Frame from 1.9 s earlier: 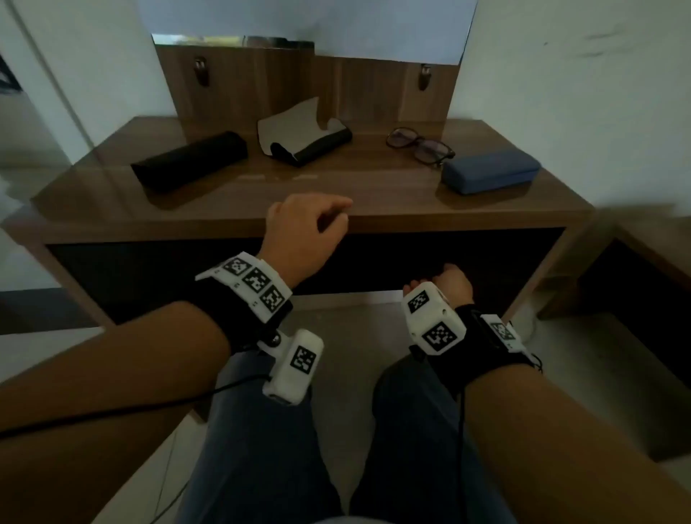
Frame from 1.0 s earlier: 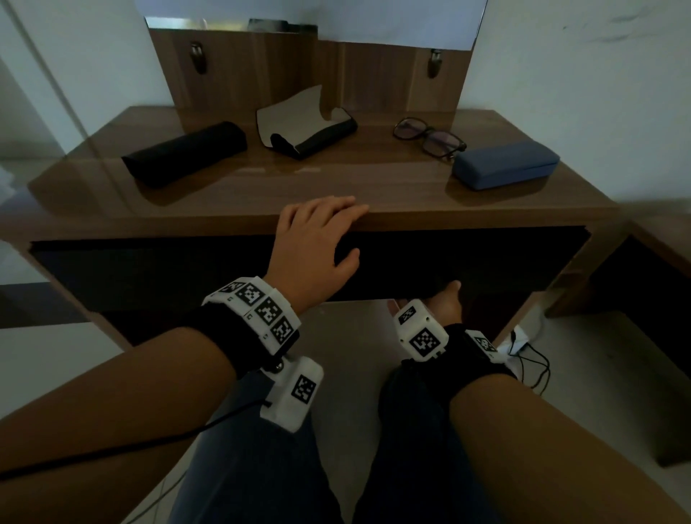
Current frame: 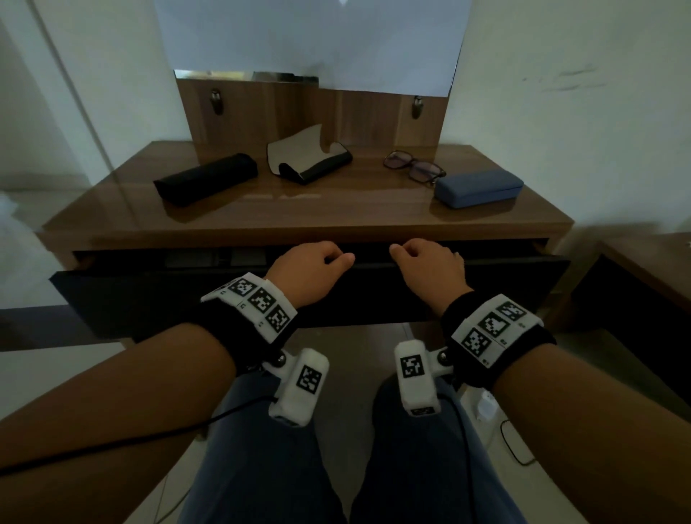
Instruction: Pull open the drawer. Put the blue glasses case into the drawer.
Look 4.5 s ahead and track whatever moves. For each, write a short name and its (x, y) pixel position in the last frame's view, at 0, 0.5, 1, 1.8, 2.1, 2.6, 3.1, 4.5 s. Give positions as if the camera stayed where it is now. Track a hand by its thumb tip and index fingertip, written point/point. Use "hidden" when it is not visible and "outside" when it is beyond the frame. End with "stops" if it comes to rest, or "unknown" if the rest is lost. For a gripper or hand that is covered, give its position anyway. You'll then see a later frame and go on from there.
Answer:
wide wooden drawer with black front: (318, 297) (321, 331) (331, 362) (328, 415) stops
blue glasses case: (477, 188) (477, 188) (477, 188) (477, 188) (477, 188) (475, 190) (462, 187) (385, 277)
left hand: (353, 253)/(346, 261) (357, 269)/(352, 293) (374, 302)/(351, 331) (403, 225)/(394, 229) (421, 184)/(408, 178) (431, 187)/(419, 182) (439, 192)/(415, 171) (371, 271)/(342, 282)
right hand: (393, 242)/(394, 261) (388, 266)/(411, 292) (400, 289)/(410, 308) (428, 205)/(429, 217) (462, 183)/(460, 170) (476, 207)/(461, 170) (466, 205)/(451, 171) (415, 295)/(419, 281)

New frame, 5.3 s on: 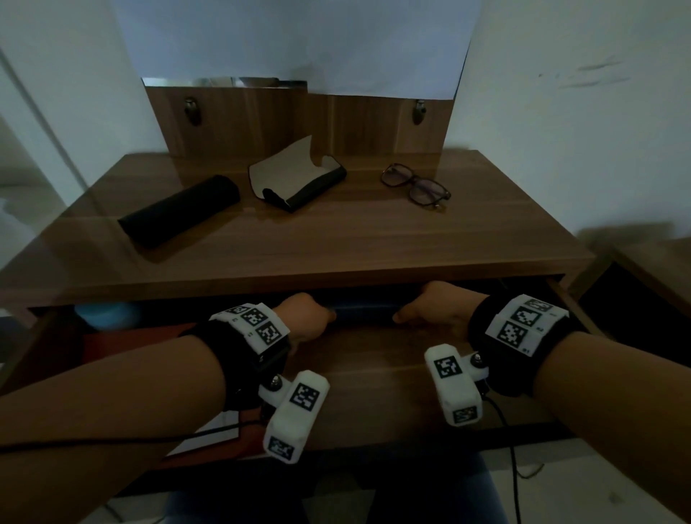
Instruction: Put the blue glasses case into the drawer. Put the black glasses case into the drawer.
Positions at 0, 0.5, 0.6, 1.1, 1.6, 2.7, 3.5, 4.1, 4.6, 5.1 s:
black glasses case: (180, 210) (180, 210) (180, 210) (180, 210) (180, 210) (189, 174) (307, 197) (352, 285) (361, 334) (362, 340)
left hand: (332, 312)/(323, 325) (328, 311)/(324, 305) (328, 311)/(323, 305) (335, 301)/(336, 308) (298, 218)/(305, 217) (203, 195)/(186, 180) (297, 222)/(287, 169) (306, 273)/(303, 296) (313, 322)/(309, 327) (327, 333)/(316, 332)
right hand: (397, 321)/(406, 320) (395, 315)/(402, 309) (395, 313)/(398, 309) (384, 299)/(390, 302) (331, 228)/(327, 237) (304, 201)/(299, 212) (343, 176)/(336, 187) (399, 259)/(393, 268) (414, 322)/(416, 329) (408, 331)/(408, 341)

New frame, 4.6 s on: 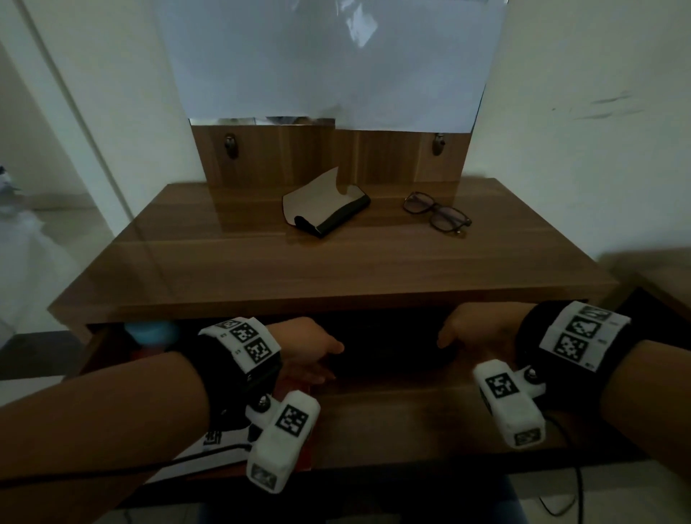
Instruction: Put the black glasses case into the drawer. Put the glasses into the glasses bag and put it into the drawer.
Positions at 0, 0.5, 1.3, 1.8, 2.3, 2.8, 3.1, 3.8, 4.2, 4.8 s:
black glasses bag with beige lining: (325, 205) (325, 205) (325, 205) (325, 205) (326, 205) (340, 199) (347, 203) (353, 207) (355, 212) (356, 215)
dark-framed glasses: (436, 213) (436, 213) (436, 213) (436, 213) (436, 213) (436, 213) (430, 208) (431, 214) (438, 192) (367, 178)
left hand: (343, 342)/(338, 347) (355, 353)/(343, 352) (359, 260)/(356, 268) (314, 179)/(302, 184) (297, 203)/(290, 203) (304, 168)/(303, 177) (303, 178)/(303, 185) (309, 173)/(318, 186) (309, 177)/(320, 194) (309, 178)/(331, 197)
right hand: (440, 344)/(442, 351) (434, 353)/(434, 363) (420, 268)/(421, 283) (387, 213)/(384, 221) (362, 200)/(360, 205) (383, 201)/(381, 200) (427, 185)/(424, 191) (435, 201)/(435, 217) (444, 185)/(441, 188) (377, 170)/(374, 168)

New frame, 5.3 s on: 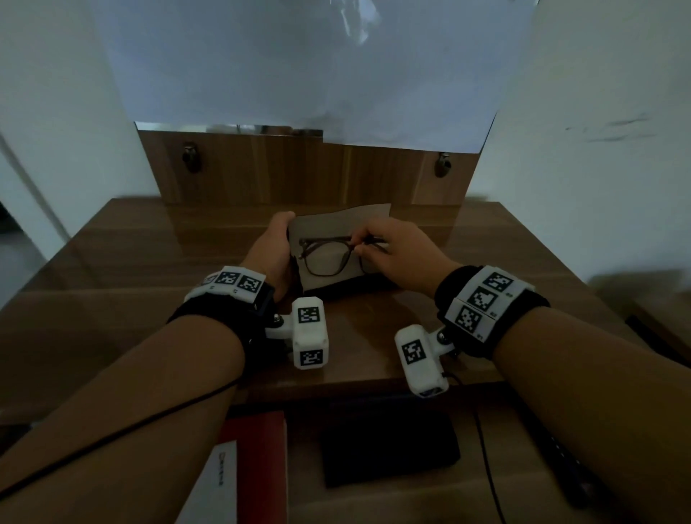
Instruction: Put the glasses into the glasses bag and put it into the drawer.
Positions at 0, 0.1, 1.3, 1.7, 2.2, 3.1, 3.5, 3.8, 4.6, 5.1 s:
black glasses bag with beige lining: (340, 254) (340, 254) (345, 254) (343, 238) (362, 243) (366, 251) (370, 264) (369, 279) (397, 365) (401, 484)
dark-framed glasses: (343, 255) (343, 260) (352, 266) (353, 249) (364, 242) hidden hidden hidden hidden hidden
left hand: (295, 213)/(322, 234) (294, 212)/(319, 233) (292, 220)/(305, 233) (285, 216)/(306, 224) (315, 222)/(338, 216) (342, 267)/(347, 224) (331, 243)/(335, 218) (334, 236)/(336, 227) (329, 335)/(321, 347) (342, 457)/(335, 460)
right hand: (359, 245)/(352, 242) (359, 247)/(351, 246) (390, 275)/(396, 236) (402, 245)/(391, 236) (400, 252)/(400, 232) (404, 238)/(398, 236) (409, 234)/(404, 235) (408, 253)/(403, 247) (444, 338)/(462, 362) (460, 463)/(467, 478)

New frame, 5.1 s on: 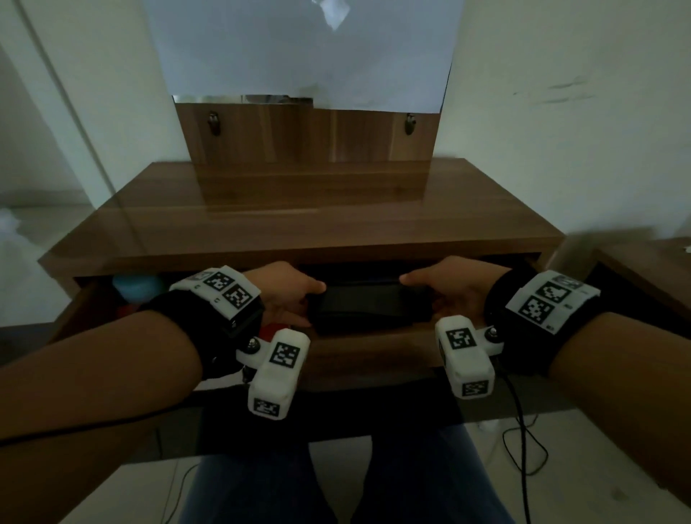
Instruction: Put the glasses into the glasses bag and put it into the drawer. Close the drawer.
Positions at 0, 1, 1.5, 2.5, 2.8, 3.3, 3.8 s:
wide wooden drawer with black front: (318, 416) (318, 416) (319, 399) (319, 348) (319, 330) (317, 310) (318, 298)
black glasses bag with beige lining: (365, 304) (365, 348) (364, 354) hidden hidden hidden hidden
left hand: (324, 286)/(320, 293) (343, 324)/(321, 339) (335, 404)/(351, 388) (338, 337)/(344, 324) (338, 316)/(338, 300) (336, 274)/(341, 291) (330, 286)/(335, 276)
right hand: (404, 284)/(411, 298) (392, 301)/(410, 309) (392, 389)/(380, 370) (371, 333)/(375, 318) (343, 301)/(341, 313) (349, 297)/(340, 300) (345, 289)/(341, 280)

